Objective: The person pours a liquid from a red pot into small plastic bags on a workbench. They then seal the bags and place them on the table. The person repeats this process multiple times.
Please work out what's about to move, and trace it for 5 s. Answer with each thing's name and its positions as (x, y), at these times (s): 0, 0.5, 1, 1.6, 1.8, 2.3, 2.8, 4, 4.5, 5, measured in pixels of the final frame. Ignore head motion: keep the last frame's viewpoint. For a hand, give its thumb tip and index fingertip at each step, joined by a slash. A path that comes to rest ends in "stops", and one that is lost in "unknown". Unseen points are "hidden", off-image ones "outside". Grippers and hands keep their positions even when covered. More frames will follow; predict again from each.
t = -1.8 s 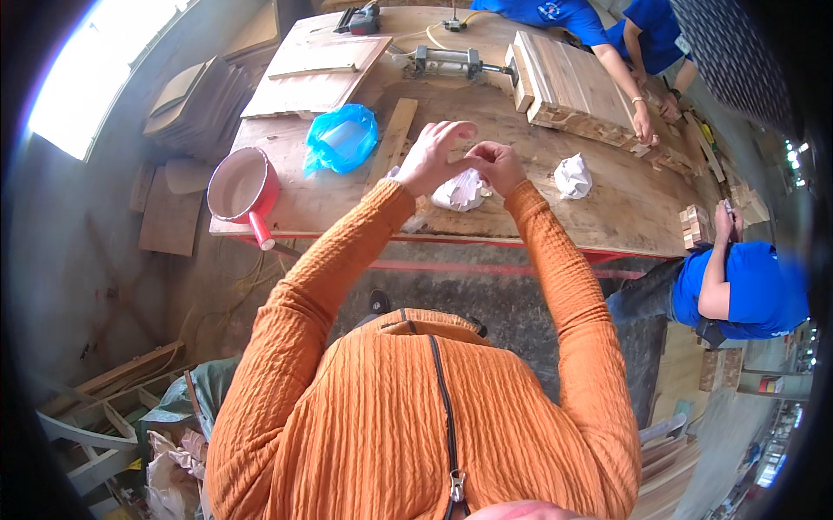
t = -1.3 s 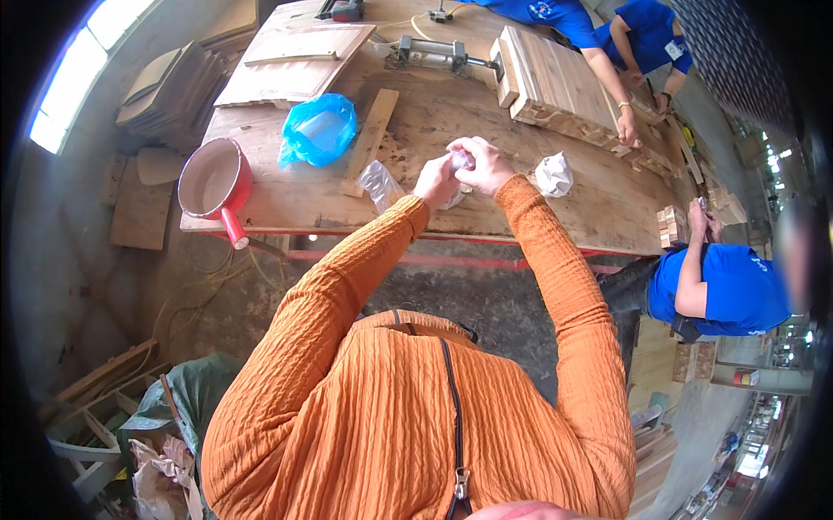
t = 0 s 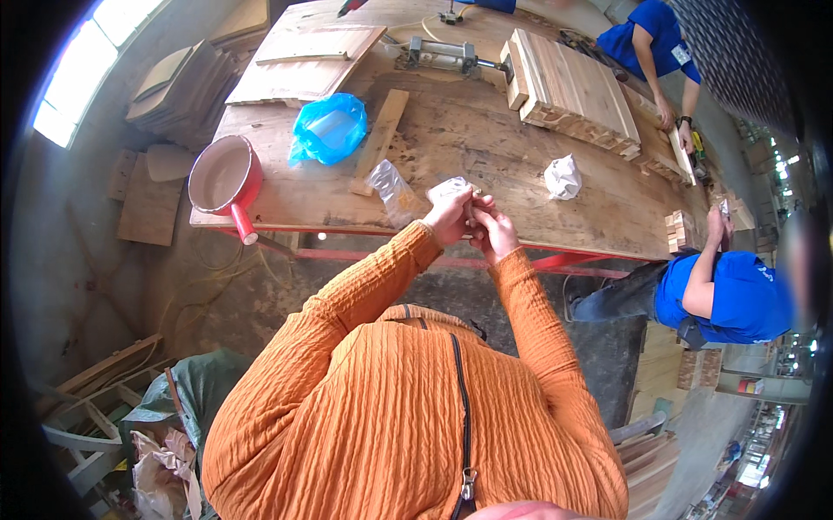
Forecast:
clear plastic bag filled with beige liquid: (450, 195) (465, 180) (351, 255) (383, 264) (392, 261) (393, 249) (383, 247) (389, 274) (374, 263) (414, 281)
clear rubber band packet: (394, 192) (394, 192) (396, 196) (396, 200) (389, 207) (394, 210) (382, 203) stops
bunch of yellow rubber bands: (405, 203) (404, 203) (404, 203) (392, 214) (381, 216) (393, 215) (421, 190) stops
left hand: (472, 184)/(480, 195) (454, 163)/(462, 156) (346, 227)/(341, 245) (381, 258)/(375, 260) (388, 247)/(386, 249) (389, 235)/(386, 231) (379, 237)/(377, 233) (375, 273)/(368, 279) (365, 263)/(372, 251) (403, 268)/(402, 261)
right hand: (477, 210)/(474, 206) (482, 185)/(484, 177) (386, 178)/(386, 171) (431, 191)/(416, 181) (424, 200)/(411, 191) (401, 212)/(395, 214) (427, 180)/(430, 181) (400, 245)/(410, 263) (371, 237)/(367, 242) (410, 265)/(422, 278)

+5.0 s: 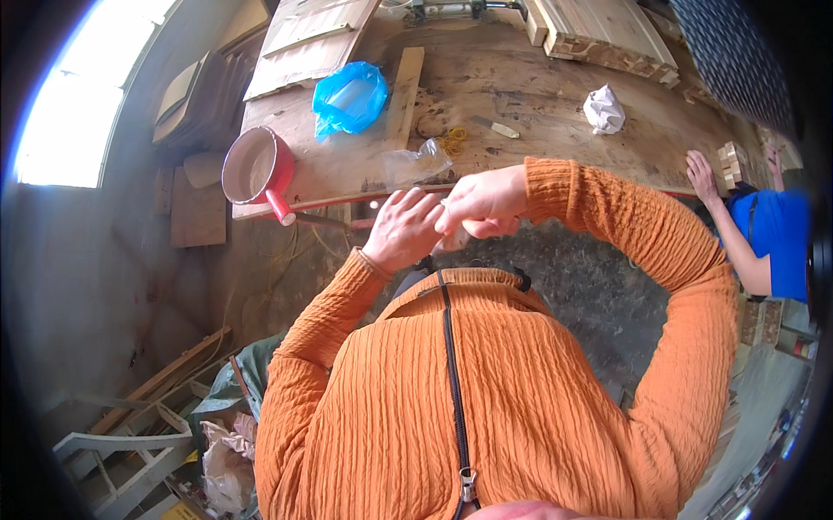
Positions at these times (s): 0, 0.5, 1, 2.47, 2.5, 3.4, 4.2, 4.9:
clear plastic bag filled with beige liquid: (452, 238) (462, 214) (492, 178) (484, 194) (481, 194) (474, 199) (470, 188) (486, 212)
single yellow rubber band: hidden (520, 140) (500, 139) (488, 132) (485, 134) (483, 166) (478, 130) hidden
left hand: (441, 226)/(439, 218) (458, 219)/(450, 216) (488, 153)/(486, 148) (494, 163)/(486, 163) (489, 161)/(484, 161) (477, 155)/(476, 164) (457, 140)/(469, 147) (488, 181)/(486, 178)
right hand: (440, 222)/(457, 234) (582, 75)/(585, 91) (496, 149)/(497, 148) (477, 114)/(488, 126) (470, 117)/(481, 124) (489, 162)/(499, 173) (533, 117)/(535, 130) (494, 157)/(506, 172)

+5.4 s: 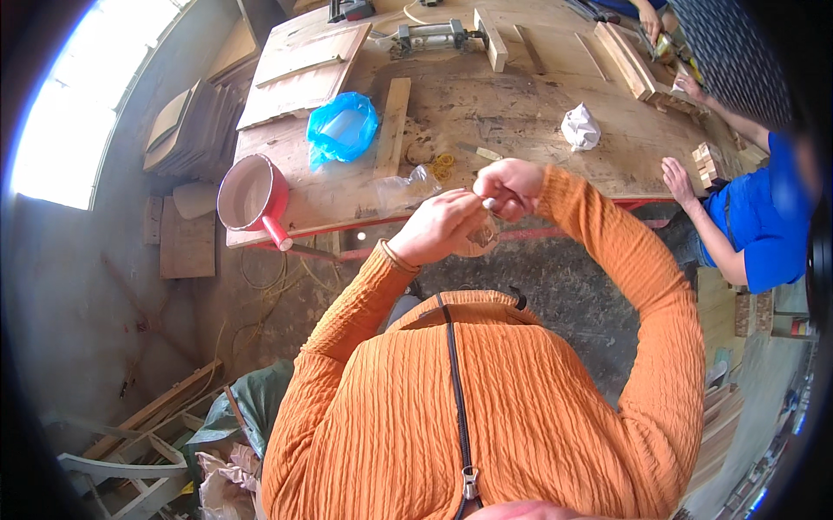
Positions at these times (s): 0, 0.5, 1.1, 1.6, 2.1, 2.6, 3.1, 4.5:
clear plastic bag filled with beige liquid: (478, 237) (474, 225) (467, 191) (488, 192) (478, 190) (452, 199) (378, 159) (279, 510)
left hand: (477, 213)/(470, 212) (469, 205)/(463, 207) (432, 158)/(452, 157) (451, 178)/(471, 175) (443, 179)/(464, 173) (415, 188)/(432, 181) (344, 169)/(359, 155) outside
right hand: (469, 191)/(483, 202) (472, 185)/(493, 186) (504, 172)/(494, 165) (503, 166)/(488, 175) (473, 142)/(482, 113) (502, 129)/(492, 129) (535, 199)/(520, 209) (301, 411)/(301, 412)

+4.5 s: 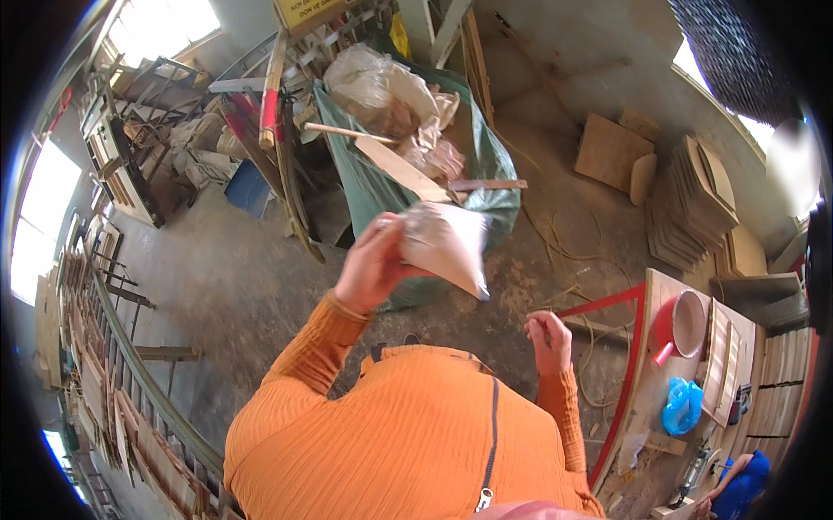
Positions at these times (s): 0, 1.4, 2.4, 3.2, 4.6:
clear plastic bag filled with beige liquid: (445, 246) (378, 96) (369, 98) hidden (378, 102)
left hand: (398, 220)/(410, 223) (361, 96)/(368, 95) (355, 82)/(370, 79) (370, 78)/(388, 76) (362, 87)/(368, 90)
right hand: (535, 323)/(532, 320) (386, 99)/(378, 94) (382, 90)/(375, 85) (380, 87)/(377, 90) (399, 119)/(385, 101)

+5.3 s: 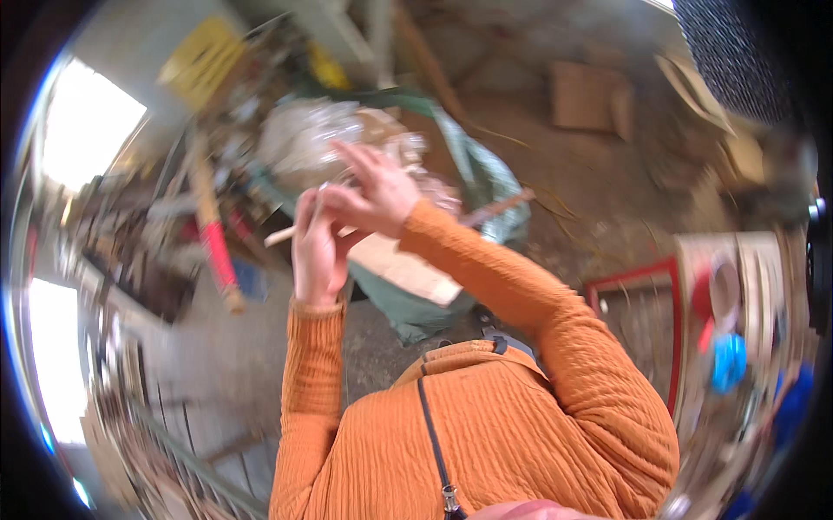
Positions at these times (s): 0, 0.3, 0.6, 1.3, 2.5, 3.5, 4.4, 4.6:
clear plastic bag filled with beige liquid: (341, 214) (506, 241) (624, 385) (660, 492) (668, 496) stops
empty clear plastic bag: hidden hidden hidden hidden (718, 370) (747, 363) (708, 458) (691, 459)
left hand: (323, 197)/(332, 189) (473, 225)/(480, 228) (641, 360)/(638, 363) (653, 448)/(653, 444) (726, 342)/(719, 345) (714, 385)/(711, 383) (720, 454)/(724, 456) (705, 463)/(708, 459)
right hand: (332, 195)/(340, 147) (523, 233)/(532, 199) (655, 397)/(651, 358) (667, 503)/(667, 493) (713, 365)/(720, 366) (752, 358)/(750, 362) (729, 455)/(719, 449) (701, 472)/(702, 460)

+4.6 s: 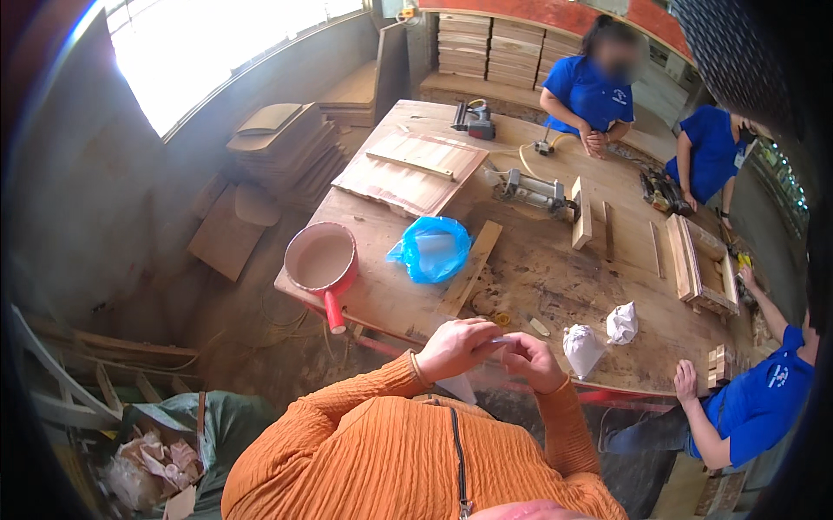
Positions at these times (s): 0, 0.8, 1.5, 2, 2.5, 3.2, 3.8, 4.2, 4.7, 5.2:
empty clear plastic bag: (466, 377) (437, 392) (378, 417) (406, 425) (432, 385) (395, 349) (313, 369) (300, 356) (262, 325) (270, 321)
red pot with handle: (321, 260) (321, 260) (321, 260) (321, 260) (321, 260) (321, 260) (321, 260) (321, 260) (320, 260) (301, 266)
left hand: (498, 346)/(497, 337) (420, 390)/(413, 380) (359, 406)/(356, 404) (388, 395)/(408, 401) (418, 370)/(431, 373) (400, 358)/(407, 361) (326, 369)/(334, 372) (297, 344)/(306, 347) (247, 316)/(252, 317) (255, 315)/(260, 310)
right hand: (506, 356)/(499, 343) (419, 412)/(429, 412) (393, 434)/(396, 430) (428, 419)/(424, 432) (466, 377)/(459, 373) (410, 351)/(399, 347) (333, 368)/(320, 375) (317, 354)/(310, 353) (348, 292)/(338, 297) (326, 310)/(332, 312)

